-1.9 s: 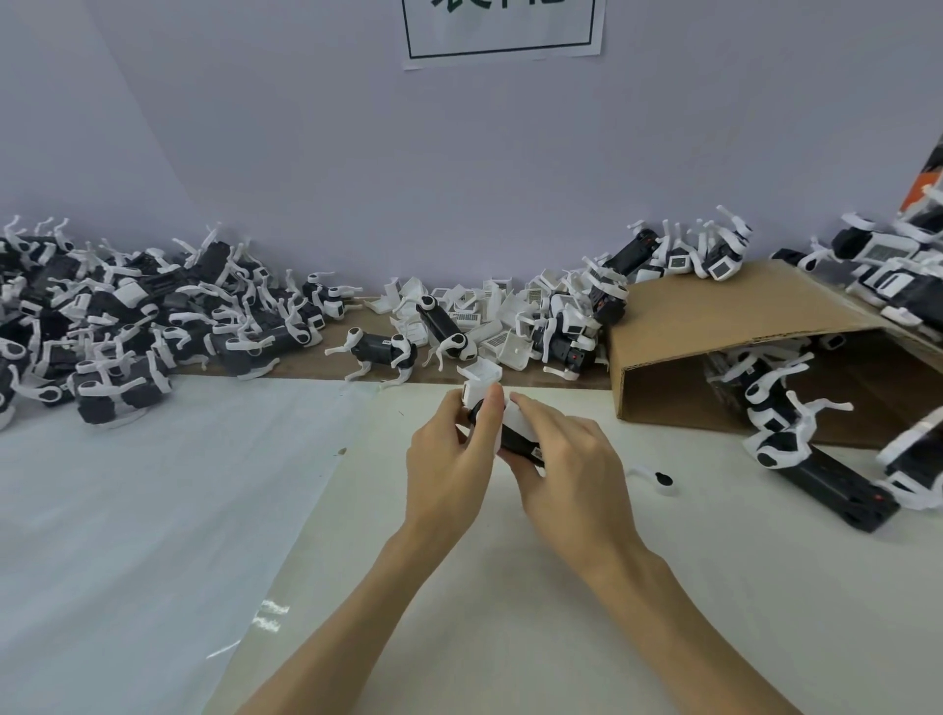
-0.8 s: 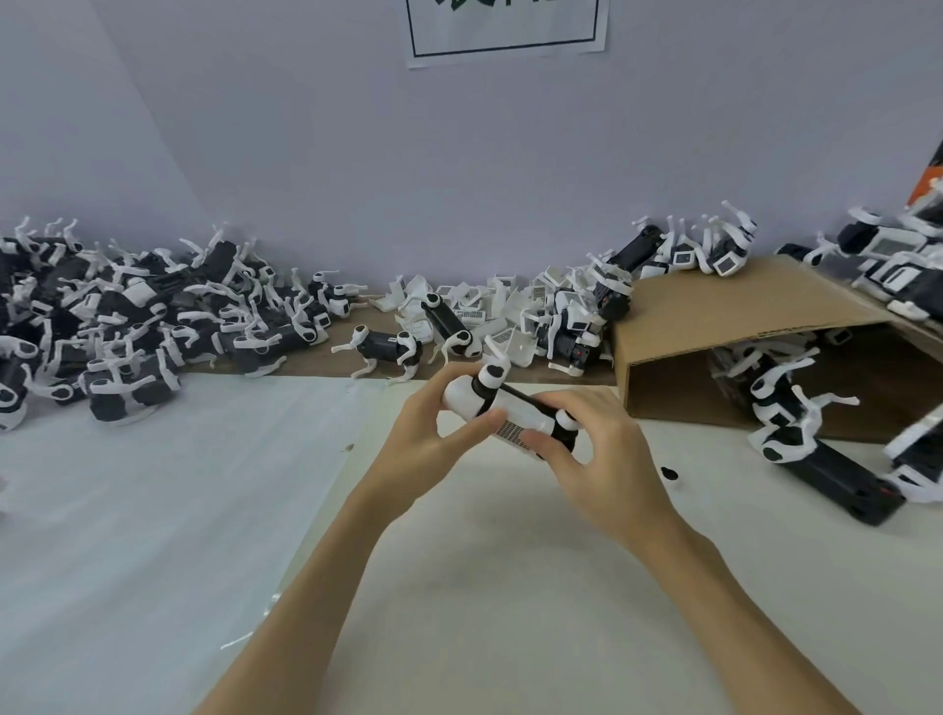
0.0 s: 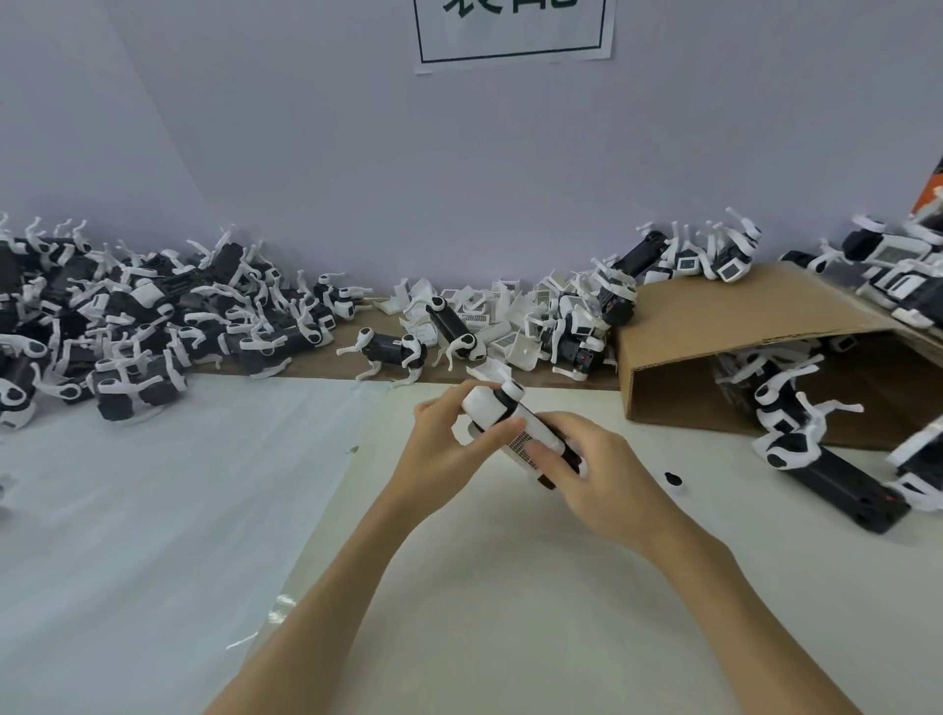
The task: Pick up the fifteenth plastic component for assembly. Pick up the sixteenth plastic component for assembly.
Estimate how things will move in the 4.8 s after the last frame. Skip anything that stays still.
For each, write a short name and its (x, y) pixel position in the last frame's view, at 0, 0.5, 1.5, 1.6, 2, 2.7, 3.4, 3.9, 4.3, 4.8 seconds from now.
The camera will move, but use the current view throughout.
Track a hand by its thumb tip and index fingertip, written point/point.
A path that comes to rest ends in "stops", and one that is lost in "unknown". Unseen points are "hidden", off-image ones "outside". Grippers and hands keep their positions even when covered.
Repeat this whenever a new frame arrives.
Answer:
black and white robot dog toy: (522, 431) (510, 425) (728, 196) (806, 181) hidden hidden hidden hidden hidden hidden
black and white robot dog toy: (389, 351) (389, 351) (389, 351) (389, 351) (389, 351) (532, 398) (533, 393) (528, 404) (549, 417) (542, 413)
left hand: (516, 414)/(511, 391) (503, 391)/(501, 406) (450, 375)/(479, 397) (473, 392)/(486, 413) (472, 414)/(464, 398) (501, 340)/(505, 345) (513, 400)/(476, 356) (512, 391)/(501, 356) (544, 435)/(552, 375) (506, 383)/(516, 400)
right hand: (528, 441)/(521, 425) (508, 466)/(522, 402) (755, 220)/(667, 261) (732, 236)/(650, 271) (577, 392)/(534, 410) (527, 419)/(540, 368) (551, 406)/(535, 397) (552, 407)/(530, 398) (588, 381)/(544, 389) (574, 392)/(556, 381)

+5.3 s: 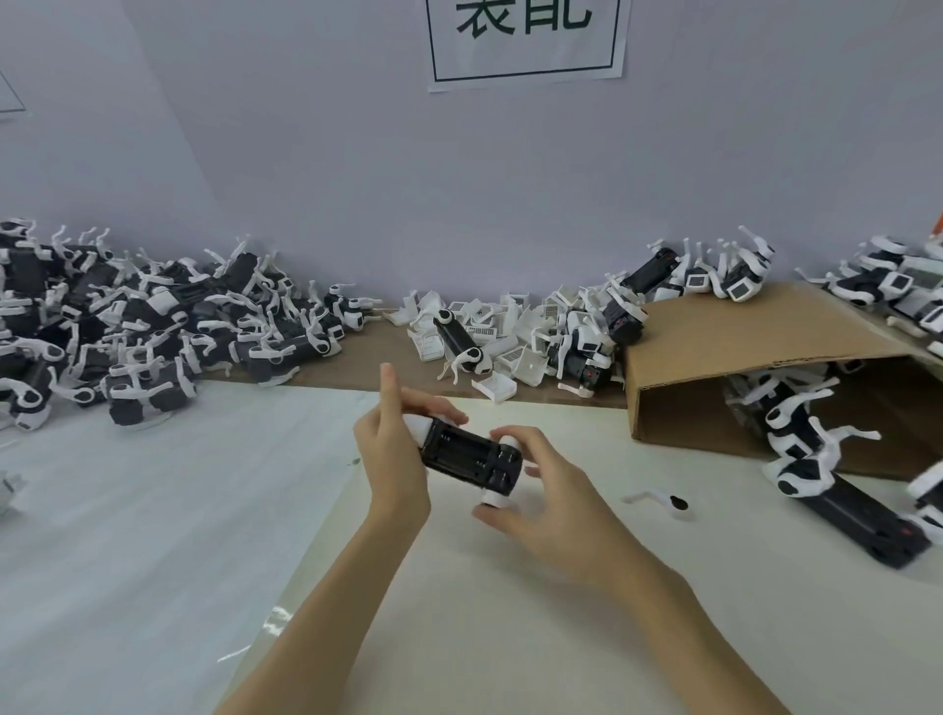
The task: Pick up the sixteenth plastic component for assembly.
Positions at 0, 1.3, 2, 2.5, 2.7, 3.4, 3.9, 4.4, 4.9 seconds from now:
black and white robot dog toy: (469, 456) (427, 436) (475, 455) (506, 466) (506, 466) (523, 452) stops
white plastic cover with grille: (495, 386) (500, 396) (573, 426) (534, 439) (525, 446) (537, 439) (543, 439) stops
left hand: (395, 364)/(449, 414) (340, 395)/(401, 411) (406, 382)/(459, 419) (464, 370)/(500, 407) (470, 374)/(494, 403) (536, 428)/(530, 421) (522, 424)/(530, 425) (527, 427)/(533, 425) (512, 457)/(519, 409)
right hand: (474, 507)/(491, 438) (501, 407)/(510, 400) (562, 445)/(590, 420) (526, 459)/(528, 406) (521, 462)/(513, 417) (538, 477)/(541, 413) (538, 480)/(541, 412) (529, 484)/(536, 412) (536, 457)/(528, 413)

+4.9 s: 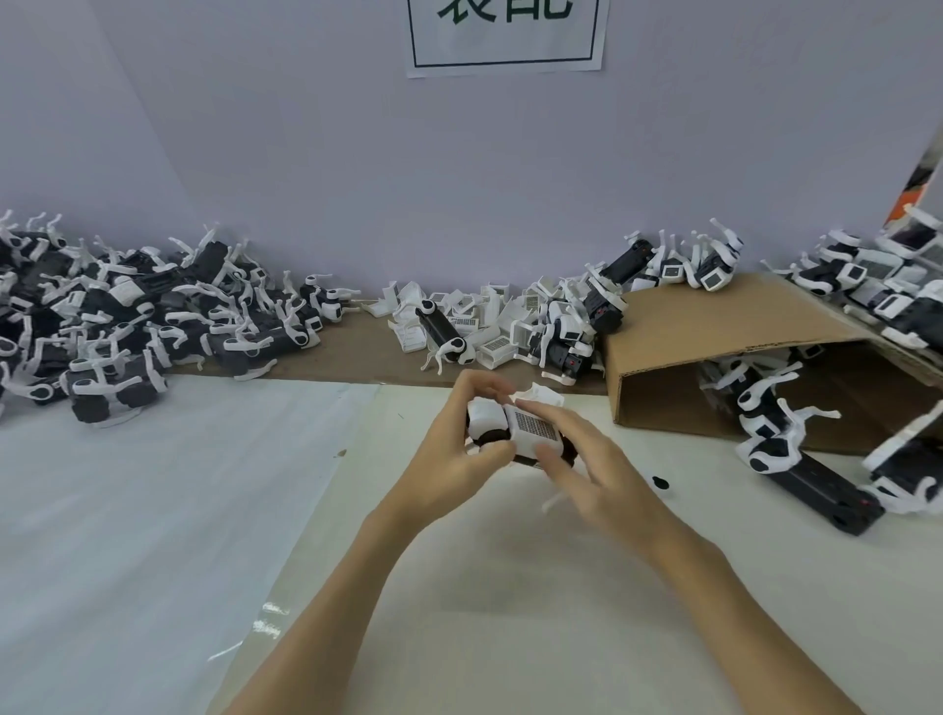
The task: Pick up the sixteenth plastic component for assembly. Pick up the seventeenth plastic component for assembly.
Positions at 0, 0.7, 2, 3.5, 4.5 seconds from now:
black and white robot dog toy: (441, 330) (441, 330) (441, 330) hidden (574, 406)
left hand: (503, 443)/(509, 396) (525, 438)/(515, 397) (527, 427)/(524, 402) (469, 413)/(467, 408) (579, 467)/(595, 448)
right hand: (527, 442)/(518, 400) (534, 448)/(542, 422) (522, 454)/(531, 431) (578, 395)/(528, 422) (566, 419)/(570, 396)

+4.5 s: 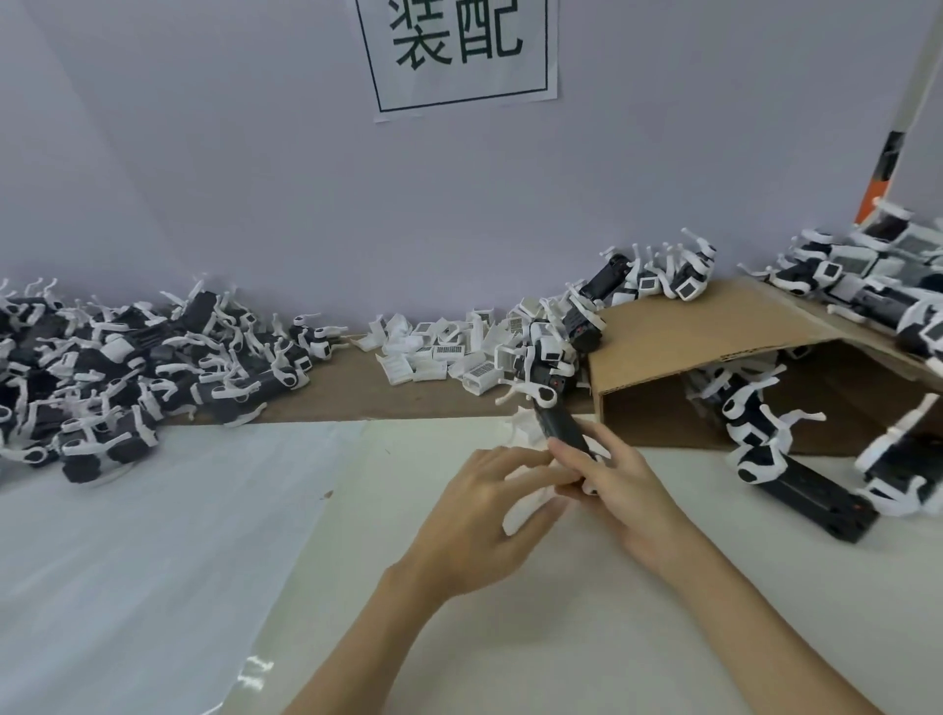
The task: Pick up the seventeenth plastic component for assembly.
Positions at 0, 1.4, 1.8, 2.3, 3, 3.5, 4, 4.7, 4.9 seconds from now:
black and white robot dog toy: (560, 427) (531, 437) (543, 453) (519, 453) (529, 443) (514, 432) (540, 450) (498, 473) (470, 483)
left hand: (557, 494)/(573, 473) (526, 481)/(489, 418) (521, 479)/(533, 428) (497, 428)/(480, 408) (499, 443)/(494, 401) (490, 447)/(479, 406) (556, 481)/(533, 412) (420, 400)/(477, 404) (385, 397)/(457, 450)
right hand: (542, 445)/(548, 420) (558, 446)/(567, 396) (592, 410)/(557, 436) (554, 430)/(538, 428) (527, 472)/(523, 432) (537, 473)/(540, 419) (535, 481)/(525, 426) (497, 503)/(505, 437) (460, 536)/(484, 429)

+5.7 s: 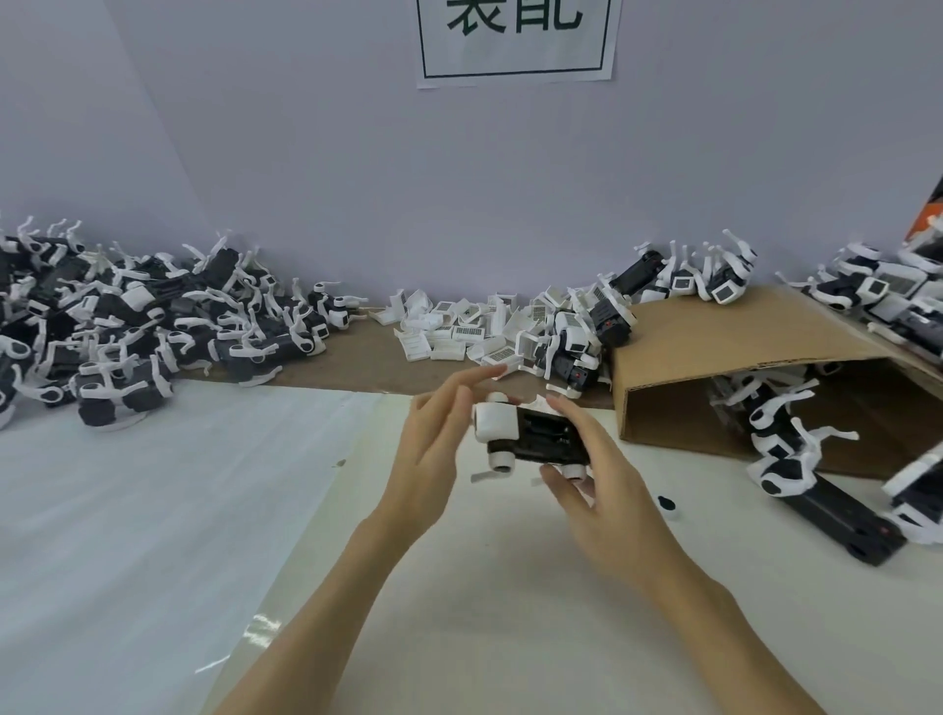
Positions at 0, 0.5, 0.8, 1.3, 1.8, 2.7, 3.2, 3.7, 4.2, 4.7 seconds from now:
black and white robot dog toy: (533, 436) (496, 451) (436, 440) (432, 445) (494, 463) (500, 456) (514, 459) (515, 475) (524, 459) (541, 449)
white plastic cover with grille: (544, 410) (544, 410) (544, 410) (534, 441) (599, 431) (506, 443) (523, 444) (522, 480) (524, 458) (554, 441)
left hand: (456, 385)/(501, 371) (426, 361)/(485, 407) (360, 397)/(406, 423) (350, 394)/(404, 422) (428, 380)/(476, 431) (464, 377)/(490, 422) (502, 404)/(505, 422) (507, 455)/(525, 429) (530, 458)/(500, 450) (528, 438)/(519, 429)
right hand: (544, 467)/(547, 400) (495, 506)/(526, 428) (557, 431)/(546, 416) (530, 454)/(538, 439) (575, 425)/(579, 418) (516, 482)/(514, 412) (518, 476)/(518, 422) (531, 486)/(519, 469) (529, 474)/(525, 419) (537, 469)/(548, 427)

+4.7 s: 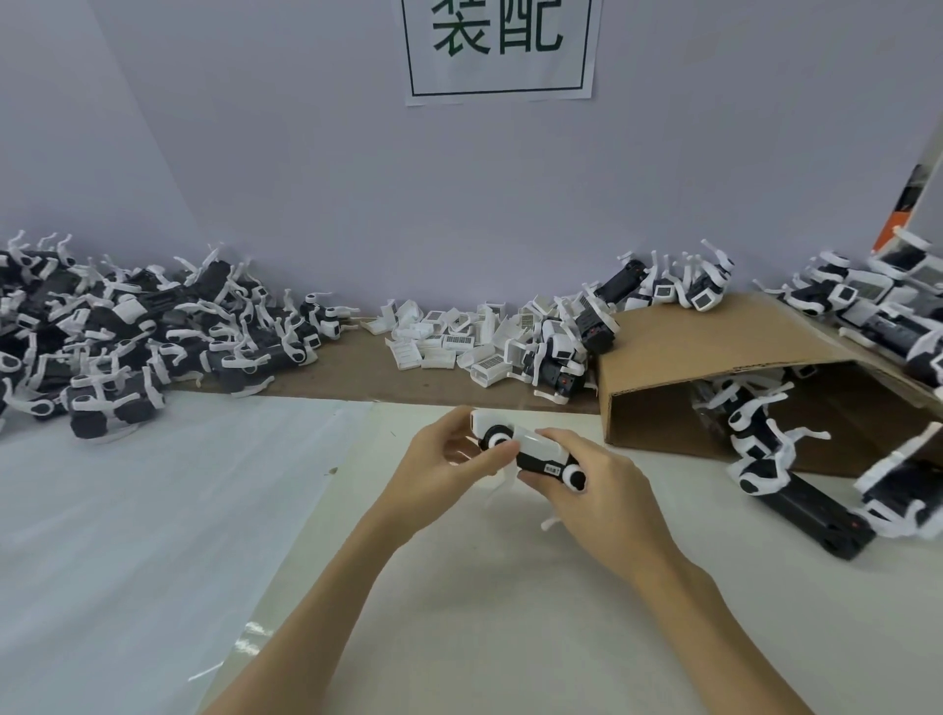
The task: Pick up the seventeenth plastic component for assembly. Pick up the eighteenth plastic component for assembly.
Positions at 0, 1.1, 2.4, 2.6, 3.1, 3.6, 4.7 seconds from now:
black and white robot dog toy: hidden hidden (427, 394) (428, 398) (439, 355) (544, 403) (534, 439)
left hand: (514, 442)/(506, 433) (403, 404)/(394, 406) (456, 435)/(460, 394) (431, 445)/(454, 405) (417, 407)/(451, 370) (494, 425)/(502, 386) (504, 451)/(500, 375)
right hand: (524, 472)/(534, 432) (530, 419)/(490, 422) (555, 418)/(522, 419) (573, 418)/(544, 415) (572, 404)/(551, 409) (572, 399)/(551, 406) (566, 412)/(543, 400)

